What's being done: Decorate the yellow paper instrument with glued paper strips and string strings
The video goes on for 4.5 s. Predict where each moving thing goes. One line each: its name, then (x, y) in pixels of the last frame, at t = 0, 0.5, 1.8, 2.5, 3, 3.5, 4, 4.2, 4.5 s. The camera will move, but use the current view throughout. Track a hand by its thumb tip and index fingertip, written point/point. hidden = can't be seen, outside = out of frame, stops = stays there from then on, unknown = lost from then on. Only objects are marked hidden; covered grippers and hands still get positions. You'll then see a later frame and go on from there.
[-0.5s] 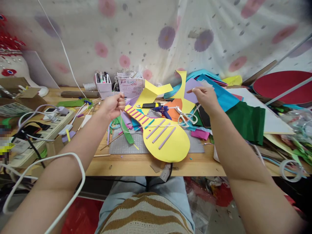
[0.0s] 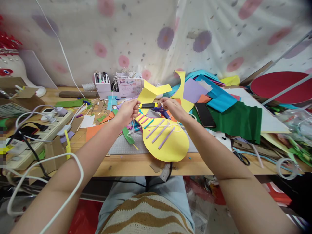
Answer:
white string: (150, 109) (144, 116) (143, 112) (142, 117) (146, 115) (147, 128) stops
left hand: (140, 99)/(138, 103) (127, 99)/(125, 101) (124, 99)/(123, 101) (125, 105)/(123, 106) (125, 105)/(122, 108) (126, 106)/(124, 108) stops
right hand: (164, 102)/(160, 107) (158, 117)/(161, 119) (165, 118)/(162, 117) (163, 129)/(160, 130) (168, 124)/(167, 126) (171, 144)/(171, 147) (169, 146)/(169, 148) stops

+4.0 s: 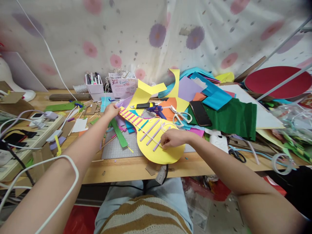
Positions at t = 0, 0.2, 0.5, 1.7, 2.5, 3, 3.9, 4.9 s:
yellow paper instrument: (156, 137) (156, 137) (156, 138) (155, 138) (140, 133) stops
white string: (141, 130) (141, 130) (141, 130) (140, 129) (130, 119) (128, 126) (128, 126) (148, 92)
left hand: (120, 109)/(118, 111) (121, 109)/(119, 111) (121, 108)/(119, 109) (121, 108)/(119, 105) (112, 95)/(111, 92) (112, 102)/(111, 101) (111, 102)/(110, 102) (123, 101)/(121, 104)
right hand: (164, 148)/(164, 150) (165, 147)/(164, 149) (164, 148)/(163, 150) (164, 149)/(164, 150) (147, 139)/(148, 141) (144, 145)/(140, 144) (141, 142)/(141, 143) (173, 73)/(176, 79)

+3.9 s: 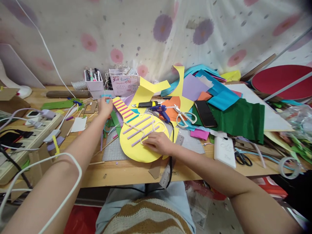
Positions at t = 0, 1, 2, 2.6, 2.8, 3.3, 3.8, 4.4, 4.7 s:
yellow paper instrument: (141, 135) (141, 135) (142, 134) (143, 133) (142, 133) (116, 131) stops
white string: (130, 126) (152, 91) (153, 103) (153, 112) hidden hidden hidden hidden hidden
left hand: (112, 100)/(111, 100) (125, 100)/(123, 103) (121, 114)/(117, 116) (128, 113)/(125, 117) (131, 112)/(128, 116) unknown
right hand: (144, 144)/(143, 144) (181, 70)/(183, 76) (163, 96)/(164, 96) (145, 129)/(147, 119) (142, 129)/(146, 118) (134, 127)/(133, 119) (149, 129)/(148, 128) (156, 133)/(158, 135) (159, 132)/(173, 131)

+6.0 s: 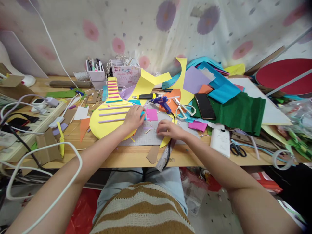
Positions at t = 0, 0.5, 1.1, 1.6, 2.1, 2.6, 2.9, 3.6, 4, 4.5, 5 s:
yellow paper instrument: (115, 117) (115, 117) (115, 117) (121, 120) (124, 116) stops
brown cardboard piece: (153, 154) (147, 149) (135, 156) (120, 125) (124, 124) (125, 124) (124, 124) (122, 127) stops
left hand: (144, 114)/(145, 113) (123, 101)/(124, 99) (109, 106)/(110, 104) (106, 111)/(108, 109) (114, 112)/(113, 110) (120, 123)/(121, 124) (114, 123)/(115, 122) (108, 119)/(107, 117) (109, 119)/(108, 118) (119, 127)/(116, 129) (119, 128)/(116, 129)
right hand: (158, 134)/(157, 133) (153, 151)/(155, 147) (136, 157)/(135, 151) (125, 125)/(126, 124) (127, 125)/(126, 123) (129, 127)/(128, 124) (130, 124)/(129, 124) (127, 127)/(127, 128) (128, 127)/(127, 128) (128, 127)/(128, 128) (132, 128)/(131, 128)

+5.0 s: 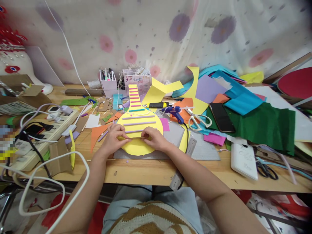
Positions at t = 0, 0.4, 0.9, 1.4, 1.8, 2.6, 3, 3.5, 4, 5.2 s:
brown cardboard piece: (136, 138) (136, 139) (135, 139) (137, 136) (140, 130) (144, 127) (144, 124) (143, 125) (154, 121) (135, 135)
left hand: (131, 138)/(127, 140) (130, 138)/(126, 140) (130, 140)/(126, 141) (132, 135)/(129, 135) (138, 131)/(134, 131) (144, 126)/(140, 125) (147, 123)/(143, 124) (144, 123)/(140, 126) (126, 113)/(121, 118) (130, 134)/(128, 134)
right hand: (144, 138)/(143, 139) (144, 139)/(144, 139) (144, 139)/(144, 139) (144, 137)/(145, 136) (146, 129)/(146, 128) (146, 127)/(151, 125) (149, 125)/(153, 125) (148, 125)/(152, 127) (159, 121)/(162, 123) (141, 130)/(142, 131)

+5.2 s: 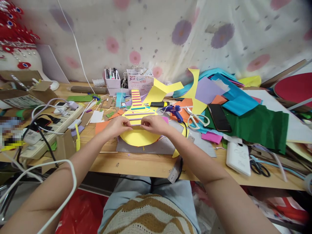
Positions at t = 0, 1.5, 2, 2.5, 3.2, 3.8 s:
brown cardboard piece: (138, 127) (140, 129) (155, 112) (170, 120) (167, 116) (167, 116)
loose purple paper strip: hidden (114, 121) (119, 114) (147, 128) (144, 125) (144, 128)
left hand: (132, 129)/(130, 129) (114, 125)/(115, 126) (114, 113)/(115, 115) (140, 130)/(142, 128) (136, 126)/(136, 125) (131, 111)/(129, 111)
right hand: (143, 126)/(143, 127) (146, 132)/(147, 133) (157, 119)/(158, 120) (171, 124)/(175, 126) (153, 130)/(153, 131) (156, 128)/(156, 129)

